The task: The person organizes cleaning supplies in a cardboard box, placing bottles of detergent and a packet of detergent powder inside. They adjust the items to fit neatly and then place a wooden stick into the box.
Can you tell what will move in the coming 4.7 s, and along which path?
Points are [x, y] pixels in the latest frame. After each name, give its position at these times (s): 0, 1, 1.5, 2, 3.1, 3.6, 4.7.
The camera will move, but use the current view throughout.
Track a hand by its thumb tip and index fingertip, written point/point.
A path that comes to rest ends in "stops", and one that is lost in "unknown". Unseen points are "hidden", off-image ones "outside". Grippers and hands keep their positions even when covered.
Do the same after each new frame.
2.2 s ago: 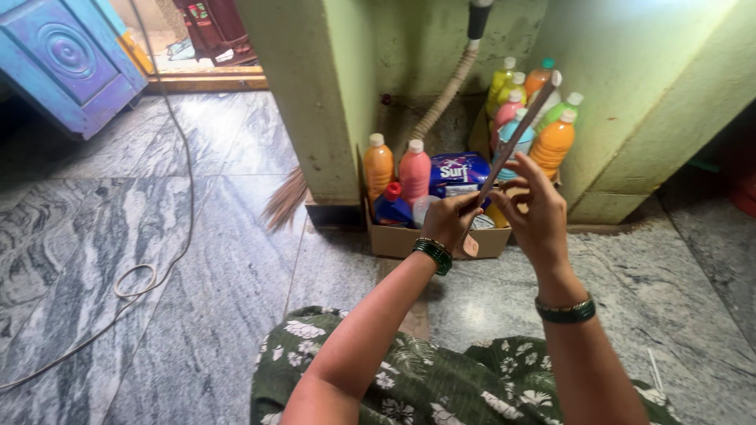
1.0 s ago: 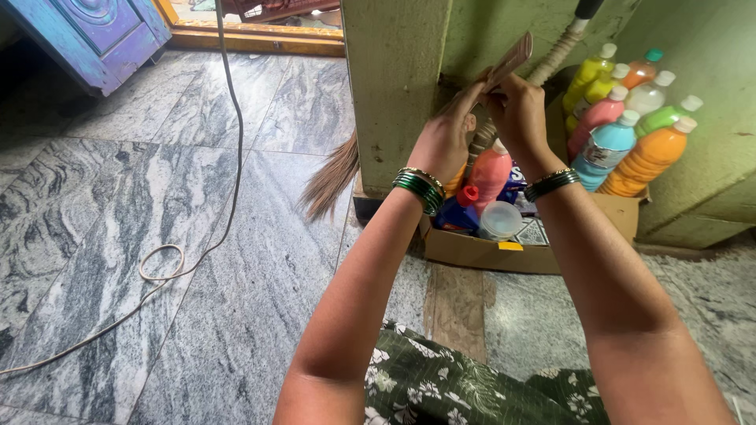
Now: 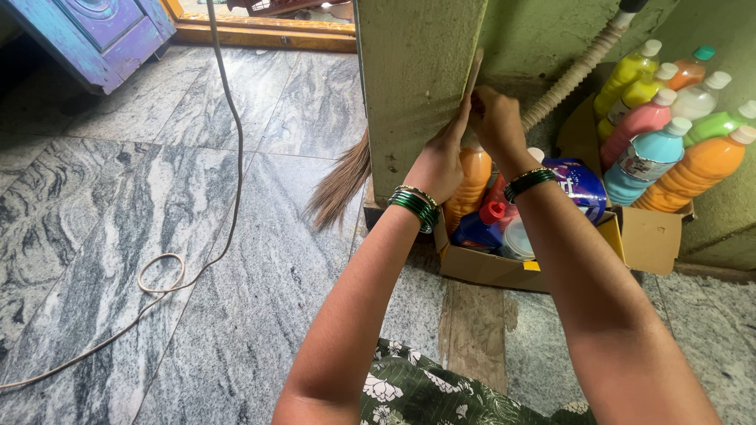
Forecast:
long-handled brown brush: [469, 92] [469, 96] [532, 74] [595, 80] [521, 148] [517, 148] [479, 141]
left hand: [453, 152]/[466, 94] [462, 156]/[455, 97] [456, 183]/[439, 127] [423, 210]/[402, 172] [450, 213]/[441, 184] [447, 209]/[440, 184] [481, 225]/[450, 183]
right hand: [467, 109]/[468, 93] [462, 117]/[468, 108] [579, 45]/[586, 43] [702, 56]/outside [511, 136]/[574, 95] [519, 128]/[562, 94] [471, 138]/[492, 96]

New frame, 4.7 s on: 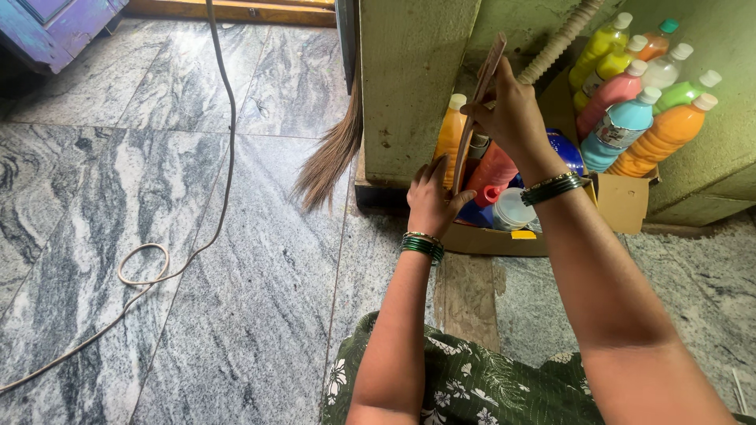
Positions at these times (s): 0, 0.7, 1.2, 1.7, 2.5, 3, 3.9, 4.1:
left hand: [474, 197]/[443, 157] [482, 203]/[444, 148] [480, 203]/[446, 149] [470, 223]/[435, 173] [479, 234]/[434, 191] [479, 237]/[435, 188] stops
right hand: [467, 110]/[488, 68] [449, 128]/[471, 94] [448, 135]/[471, 90] [517, 171]/[537, 137] [522, 253]/[554, 210] [522, 247]/[556, 205] stops

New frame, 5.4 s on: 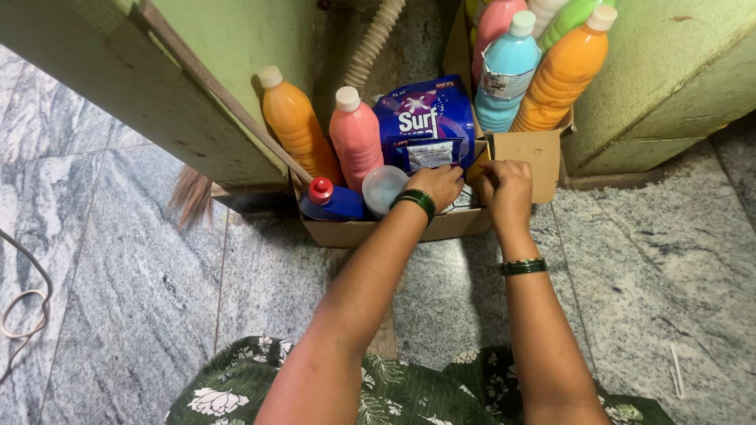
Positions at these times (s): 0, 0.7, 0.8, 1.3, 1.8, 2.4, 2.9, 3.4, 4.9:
patterned oval scrub brush: [461, 198] [463, 196] [464, 189] [463, 191] [457, 195] [455, 200] [455, 203] [415, 228] [215, 239]
clear plastic cup: [384, 189] [384, 189] [384, 189] [384, 189] [384, 189] [384, 189] [384, 189] [384, 189] [364, 202]
left hand: [447, 192]/[456, 181] [437, 213]/[447, 182] [442, 210]/[449, 178] [444, 215]/[457, 175] [436, 211]/[458, 179] [435, 207]/[457, 182] [441, 185]/[452, 182] [360, 224]/[366, 205] [331, 222]/[307, 185]
right hand: [485, 178]/[483, 166] [482, 174]/[482, 165] [482, 174]/[482, 167] [476, 179]/[475, 173] [468, 193]/[469, 188] [474, 188]/[474, 188] [471, 193]/[472, 192] [405, 207]/[415, 173] [371, 222]/[387, 172]

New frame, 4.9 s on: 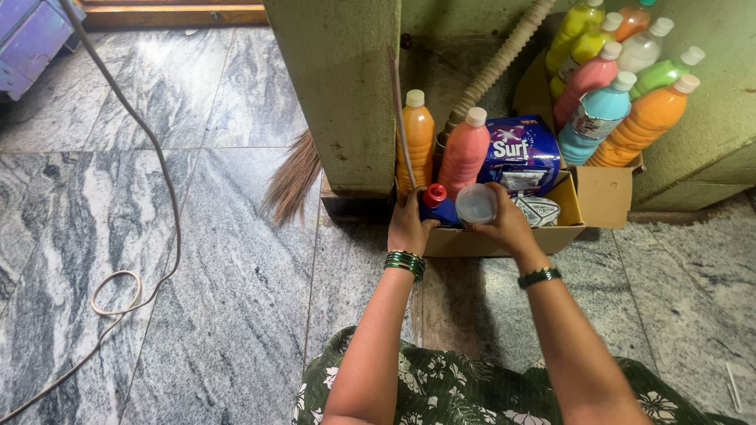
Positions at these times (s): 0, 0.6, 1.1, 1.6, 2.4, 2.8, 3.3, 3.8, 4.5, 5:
long-handled brown brush: [400, 124] [400, 124] [413, 108] [456, 92] [413, 107] [412, 103] [412, 109] [415, 104] [419, 106] [415, 111]
left hand: [439, 223]/[422, 188] [434, 222]/[415, 188] [453, 199]/[434, 161] [460, 203]/[455, 157] [456, 203]/[438, 159] [464, 209]/[428, 158] [466, 211]/[426, 161] [465, 216]/[435, 162] [465, 220]/[442, 158] [469, 223]/[452, 163]
right hand: [469, 227]/[488, 183] [463, 193]/[489, 151] [447, 164]/[472, 131] [451, 157]/[468, 124] [422, 142]/[417, 92] [419, 137]/[414, 108] [422, 142]/[423, 119] [425, 134]/[428, 100] [438, 123]/[443, 91] [479, 155]/[487, 115]

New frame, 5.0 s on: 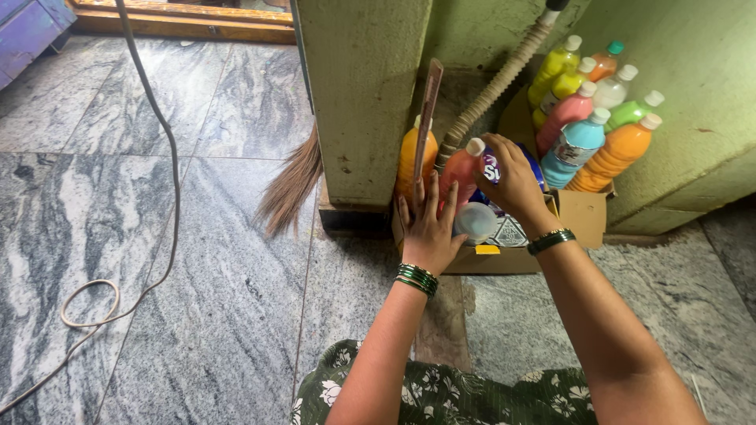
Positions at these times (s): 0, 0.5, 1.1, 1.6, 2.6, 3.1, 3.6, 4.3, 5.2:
left hand: [466, 238]/[453, 180] [500, 265]/[516, 220] [483, 269]/[509, 244] [482, 266]/[504, 243] [549, 266]/[555, 221] [594, 154]/[597, 95] [589, 168]/[598, 110] [542, 246]/[561, 195] [420, 254]/[407, 227]
right hand: [477, 174]/[485, 138] [525, 230]/[540, 197] [545, 260]/[572, 233] [551, 250]/[566, 234] [577, 235]/[596, 219] [628, 144]/[681, 110] [631, 154]/[677, 119] [586, 225]/[614, 194] [483, 252]/[491, 239]

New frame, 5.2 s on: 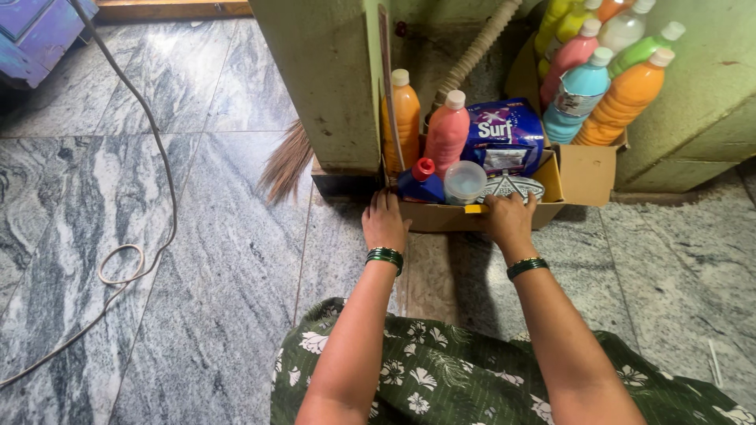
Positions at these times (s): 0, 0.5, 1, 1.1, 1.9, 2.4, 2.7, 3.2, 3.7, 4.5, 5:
left hand: [409, 222]/[394, 195] [411, 218]/[393, 185] [420, 216]/[398, 192] [420, 217]/[398, 193] [399, 198]/[386, 175] [432, 221]/[395, 179] [416, 221]/[389, 182] [412, 221]/[392, 203] [405, 212]/[388, 204] [489, 222]/[490, 208] [513, 210]/[514, 210]
right hand: [477, 219]/[484, 206] [479, 221]/[488, 214] [491, 211]/[491, 213] [488, 212]/[491, 213] [521, 175]/[552, 149] [496, 189]/[517, 179] [425, 230]/[435, 211] [422, 220]/[434, 212] [426, 211]/[428, 208] [515, 225]/[542, 208] [529, 214]/[561, 203]

